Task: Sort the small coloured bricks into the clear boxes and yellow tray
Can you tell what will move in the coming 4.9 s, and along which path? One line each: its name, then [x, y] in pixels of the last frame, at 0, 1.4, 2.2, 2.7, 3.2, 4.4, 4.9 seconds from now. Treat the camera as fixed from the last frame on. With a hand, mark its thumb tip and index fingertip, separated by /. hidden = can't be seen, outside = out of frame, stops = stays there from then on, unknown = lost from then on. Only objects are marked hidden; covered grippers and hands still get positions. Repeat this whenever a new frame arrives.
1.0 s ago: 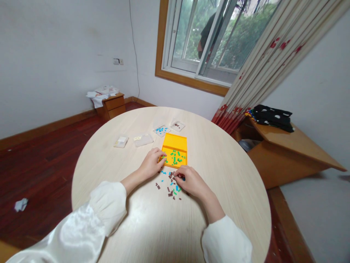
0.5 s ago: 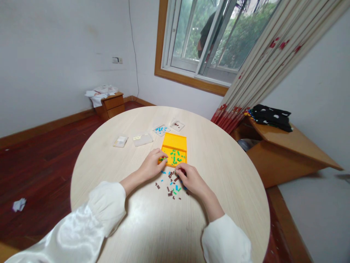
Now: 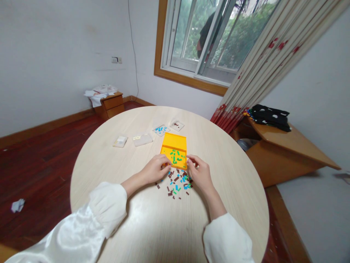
left hand: [170, 166]/[171, 168] [170, 168]/[170, 172] [170, 168]/[171, 172] [170, 168]/[171, 172] [170, 168]/[170, 172] [176, 177]/[175, 181] [174, 176]/[173, 180]
right hand: [188, 160]/[185, 157] [186, 181]/[182, 181] [190, 159]/[187, 156] [188, 177]/[182, 175] [187, 176]/[181, 176] [192, 159]/[190, 156] [183, 175]/[183, 176]

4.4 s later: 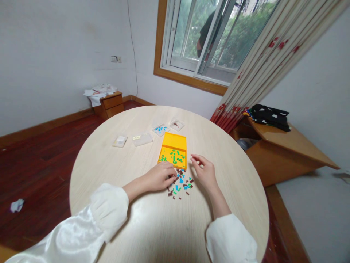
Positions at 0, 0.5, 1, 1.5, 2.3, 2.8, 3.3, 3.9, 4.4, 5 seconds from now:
small green brick: [179, 189] [179, 189] [179, 189] [179, 189] [179, 189] [179, 189] [179, 189] [179, 189] [179, 190] [181, 174]
left hand: [176, 177]/[175, 181] [174, 177]/[173, 181] [174, 175]/[171, 180] [175, 175]/[170, 181] [174, 175]/[170, 181] [175, 175]/[171, 180] [174, 185]/[177, 190] [174, 189]/[174, 196] [175, 191]/[175, 191] [171, 186]/[172, 191]
right hand: [193, 159]/[190, 156] [183, 176]/[184, 177] [187, 172]/[186, 174] [190, 166]/[189, 169] [192, 180]/[189, 182] [191, 168]/[191, 170] [187, 159]/[185, 155] [184, 188]/[179, 187] [183, 190]/[178, 189] [182, 173]/[182, 175]

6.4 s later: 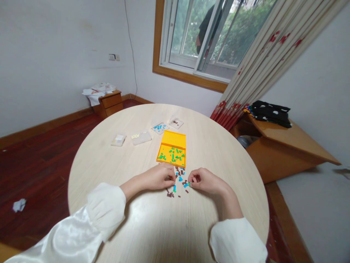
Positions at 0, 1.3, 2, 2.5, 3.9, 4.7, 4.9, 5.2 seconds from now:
left hand: [174, 182]/[174, 186] [173, 193]/[173, 191] [173, 190]/[173, 195] [172, 186]/[172, 190] [156, 153]/[158, 154] [162, 155]/[164, 155] [163, 155]/[163, 147] [164, 150]/[163, 141]
right hand: [192, 185]/[190, 187] [194, 183]/[191, 185] [190, 158]/[187, 158] [189, 156]/[186, 151] [187, 160]/[183, 160] [187, 157]/[186, 156] [190, 155]/[190, 154] [191, 155]/[190, 153]

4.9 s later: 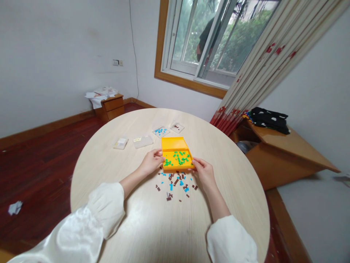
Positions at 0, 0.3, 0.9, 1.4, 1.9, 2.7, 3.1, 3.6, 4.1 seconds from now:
yellow hinged plastic box: [177, 154] [174, 156] [177, 158] [175, 159] [176, 152] [132, 135] [136, 136] [152, 133] [195, 153]
clear box with pale yellow bricks: [143, 142] [143, 142] [143, 142] [143, 142] [143, 142] [143, 142] [147, 141] [153, 145] [148, 144]
left hand: [164, 159]/[164, 151] [165, 154]/[164, 145] [159, 152]/[165, 149] [163, 156]/[164, 152] [168, 157]/[160, 143] [141, 139]/[133, 133] [142, 141]/[137, 137] [148, 143]/[148, 140] [164, 154]/[167, 148]
right hand: [191, 160]/[190, 158] [192, 160]/[190, 158] [196, 156]/[192, 159] [190, 160]/[187, 158] [189, 158]/[188, 154] [191, 160]/[189, 156] [192, 159]/[189, 156] [193, 158]/[190, 155] [203, 156]/[206, 151]

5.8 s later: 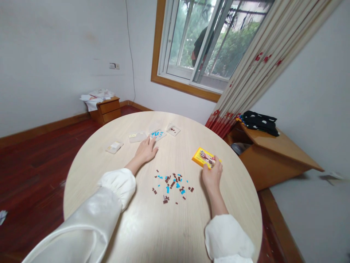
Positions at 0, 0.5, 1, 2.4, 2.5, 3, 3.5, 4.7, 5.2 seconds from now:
clear box with blue bricks: [157, 135] [162, 143] [169, 161] stops
left hand: [157, 147]/[155, 137] [156, 148]/[156, 147] [159, 166]/[160, 168] [158, 175]/[159, 178] [158, 175]/[160, 178] [160, 170]/[161, 173] [158, 166]/[160, 168] [162, 177]/[163, 177] [162, 178]/[163, 180]
right hand: [207, 165]/[213, 155] [183, 171]/[179, 170] [183, 176]/[180, 178] [182, 176]/[178, 176] [181, 176]/[177, 175] [181, 174]/[180, 177] [189, 163]/[189, 154] [182, 180]/[180, 180] [179, 165]/[178, 157]

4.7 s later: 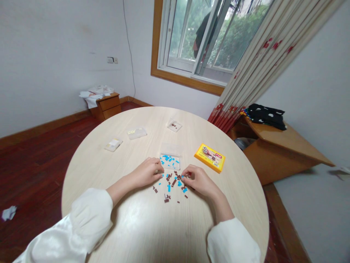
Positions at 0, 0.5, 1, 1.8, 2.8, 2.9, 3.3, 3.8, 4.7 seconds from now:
left hand: [163, 175]/[163, 175] [163, 176]/[164, 178] [163, 173]/[163, 177] [164, 161]/[165, 159] [164, 163]/[166, 162] [163, 160]/[165, 159] [164, 169]/[162, 170] [163, 185]/[160, 186] [162, 163]/[166, 156]
right hand: [183, 178]/[181, 178] [180, 162]/[179, 154] [182, 165]/[177, 163] [178, 179]/[172, 180] [180, 169]/[175, 167] [178, 173]/[173, 173] [181, 184]/[177, 184] [181, 183]/[177, 185] [180, 166]/[177, 165]

